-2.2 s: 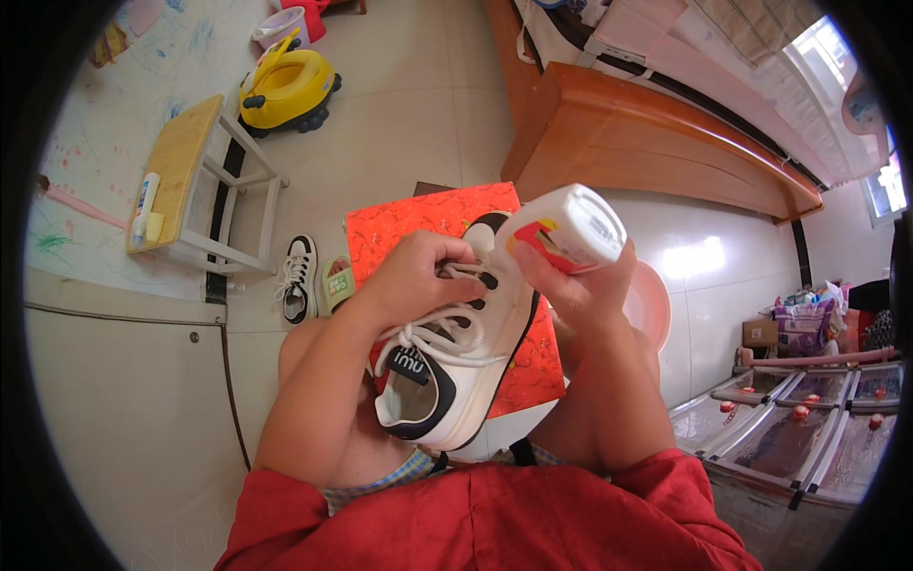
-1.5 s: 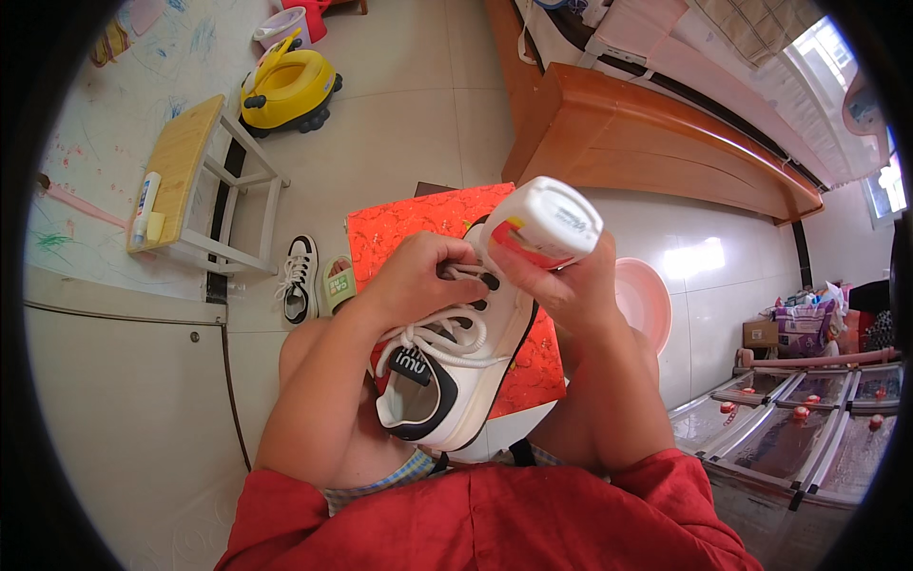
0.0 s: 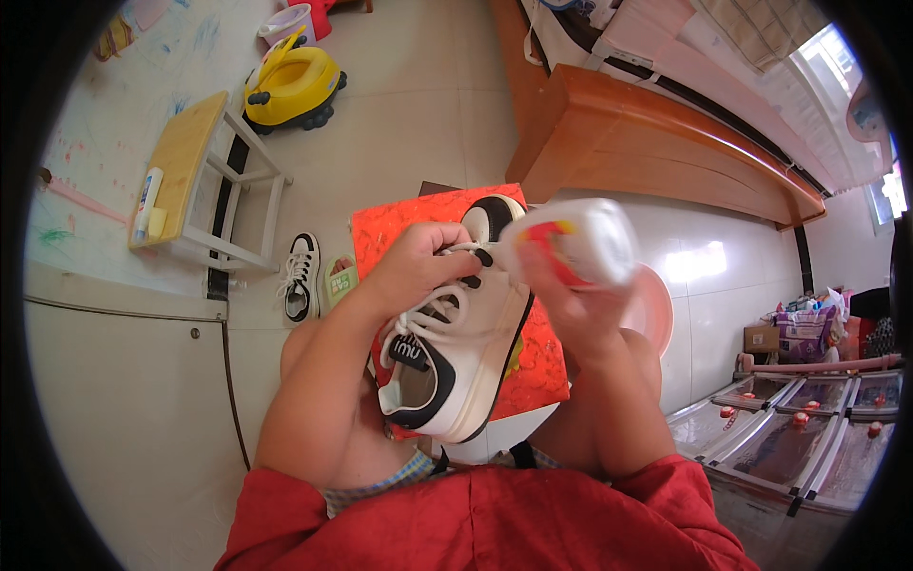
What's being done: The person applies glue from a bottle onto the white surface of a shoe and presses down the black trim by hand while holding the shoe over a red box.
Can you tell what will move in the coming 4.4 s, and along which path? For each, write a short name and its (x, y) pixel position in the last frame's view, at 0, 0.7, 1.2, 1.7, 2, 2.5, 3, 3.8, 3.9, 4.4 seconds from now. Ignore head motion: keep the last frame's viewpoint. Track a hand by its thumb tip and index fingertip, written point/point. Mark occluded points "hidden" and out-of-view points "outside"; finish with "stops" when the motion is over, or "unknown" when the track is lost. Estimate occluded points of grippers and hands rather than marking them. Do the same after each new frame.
white bottle with red and yellow label: (568, 246) (558, 227) (583, 235) (575, 262) (568, 246) (570, 264) (567, 269) (577, 266) (572, 271) (564, 271)
right hand: (516, 246)/(545, 216) (516, 236)/(537, 208) (526, 231)/(549, 211) (520, 263)/(551, 240) (520, 245)/(547, 226) (516, 264)/(545, 242) (517, 267)/(541, 244) (516, 275)/(544, 244) (501, 283)/(522, 249) (495, 282)/(517, 251)

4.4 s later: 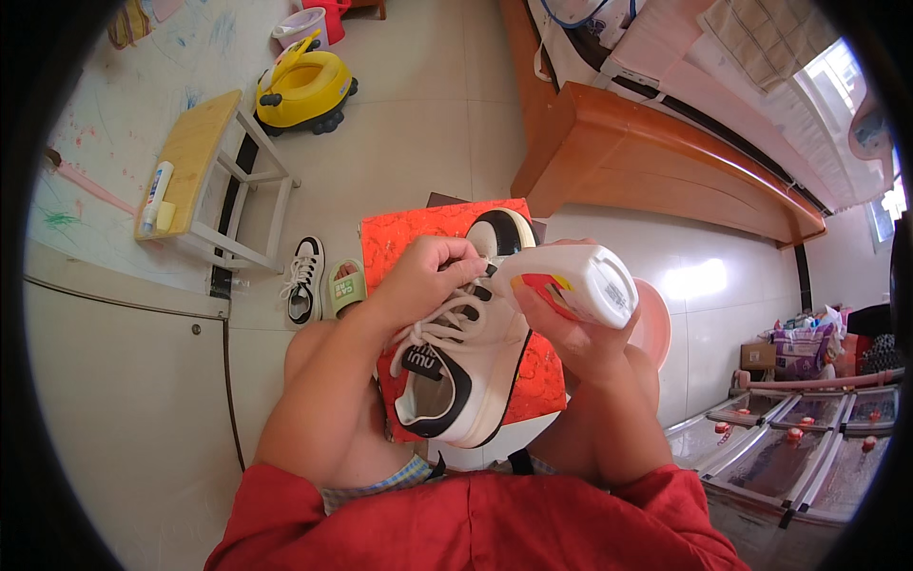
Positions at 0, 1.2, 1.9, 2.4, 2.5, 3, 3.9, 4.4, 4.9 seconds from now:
white bottle with red and yellow label: (568, 284) (577, 266) (571, 288) (573, 288) (580, 282) (576, 282) (590, 272) (571, 267) (572, 257)
right hand: (502, 293)/(524, 264) (534, 271)/(556, 243) (522, 295)/(548, 265) (527, 290)/(552, 261) (528, 293)/(552, 263) (525, 291)/(544, 263) (546, 284)/(579, 247) (527, 288)/(551, 254) (532, 270)/(555, 241)

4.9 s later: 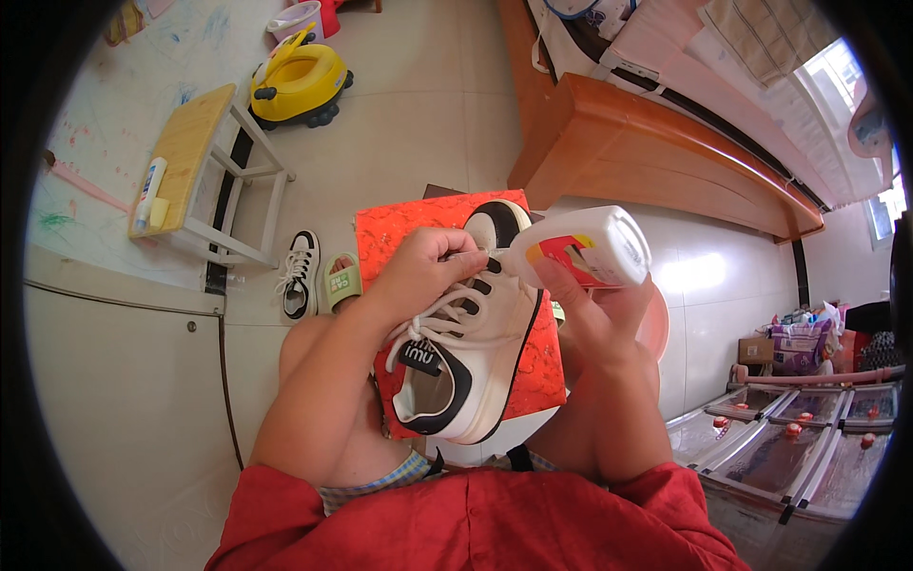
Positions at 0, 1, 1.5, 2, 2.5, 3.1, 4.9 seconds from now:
white sneaker with black trim: (464, 325) (465, 326) (461, 324) (454, 300) (456, 300) (472, 301) (474, 303)
white bottle with red and yellow label: (578, 250) (585, 243) (585, 257) (572, 257) (569, 266) (573, 254) (590, 260)
left hand: (484, 256)/(474, 275) (483, 275)/(478, 274) (474, 267)/(475, 266) (469, 242)/(467, 242) (468, 241)/(466, 242) (467, 304)/(460, 284) (451, 227)/(437, 238)
right hand: (537, 262)/(560, 233) (547, 251)/(571, 224) (546, 267)/(571, 237) (527, 264)/(551, 237) (517, 273)/(541, 245) (532, 267)/(553, 235) (552, 265)/(568, 243)

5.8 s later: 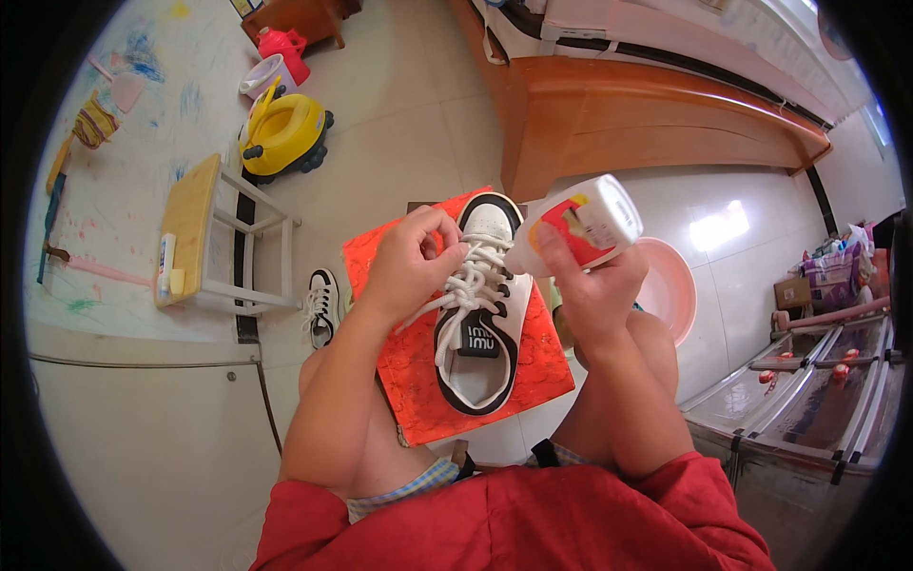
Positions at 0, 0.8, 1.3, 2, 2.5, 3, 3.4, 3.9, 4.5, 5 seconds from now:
white sneaker with black trim: (479, 304) (481, 304) (481, 304) (481, 304) (481, 304) (481, 304) (481, 304) (485, 305) (451, 304) (459, 305)
white bottle with red and yellow label: (575, 227) (576, 214) (578, 213) (576, 214) (574, 213) (577, 213) (578, 212) (572, 213) (540, 231) (547, 236)
left hand: (459, 253)/(450, 252) (463, 241)/(460, 233) (467, 237)/(465, 226) (469, 237)/(469, 224) (443, 240)/(445, 232) (434, 235)/(434, 228) (485, 268)/(478, 248) (463, 343)/(484, 285) (400, 326)/(427, 284) (420, 330)/(439, 299)
right hand: (534, 233)/(555, 213) (543, 215)/(562, 206) (544, 215)/(562, 206) (538, 220)/(559, 205) (538, 219)/(559, 201) (540, 219)/(559, 202) (544, 218)/(565, 201) (542, 219)/(560, 206) (499, 240)/(515, 223) (503, 242)/(526, 215)

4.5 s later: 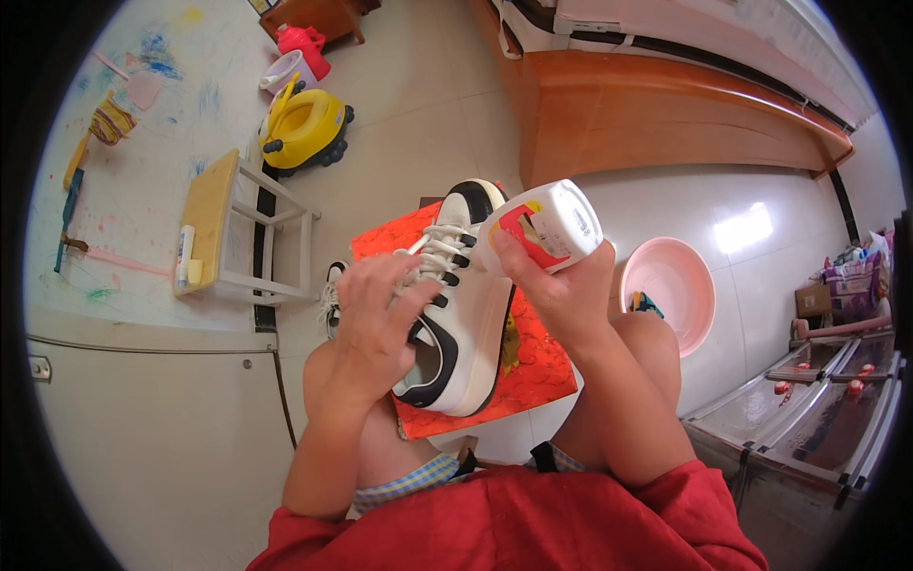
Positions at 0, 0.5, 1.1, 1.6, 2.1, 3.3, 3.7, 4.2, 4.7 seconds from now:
white sneaker with black trim: (454, 301) (462, 303) (464, 277) (467, 274) (466, 264) (464, 267) stops
white bottle with red and yellow label: (541, 230) (547, 235) (528, 161) (555, 195) (543, 191) (550, 220) (542, 234) (549, 220) (552, 214)
left hand: (403, 322)/(427, 281) (422, 326)/(440, 296) (432, 277)/(439, 256) (434, 282)/(443, 259) (436, 270)/(437, 247) (443, 267)/(425, 249) (424, 272)/(423, 249) stops
right hand: (497, 239)/(516, 221) (502, 241)/(526, 213) (481, 188)/(498, 159) (513, 201)/(530, 161) (500, 198)/(515, 168) (502, 230)/(516, 198) (501, 244)/(507, 210) (512, 228)/(525, 192) (507, 232)/(525, 192)

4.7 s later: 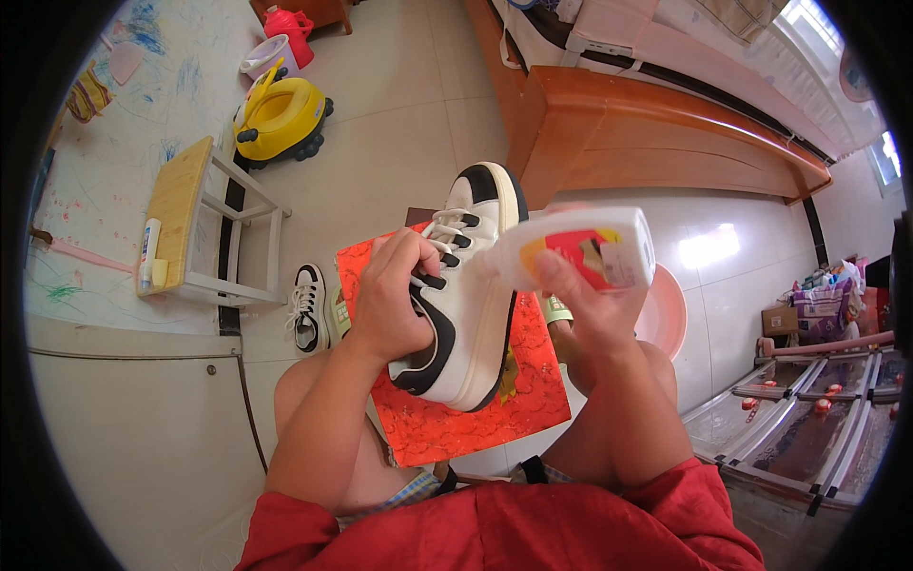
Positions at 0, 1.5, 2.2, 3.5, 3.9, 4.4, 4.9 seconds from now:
white bottle with red and yellow label: (573, 251) (545, 227) (554, 206) (558, 227) (580, 209) (568, 224) (562, 208)
left hand: (422, 294)/(423, 271) (438, 296)/(447, 275) (443, 295)/(450, 276) (442, 297)/(451, 280) (436, 306)/(448, 290) stops
right hand: (527, 268)/(545, 225) (490, 259)/(517, 215) (504, 232)/(532, 190) (512, 246)/(532, 213) (537, 226)/(555, 195) (526, 235)/(541, 215) (516, 219)/(537, 191)

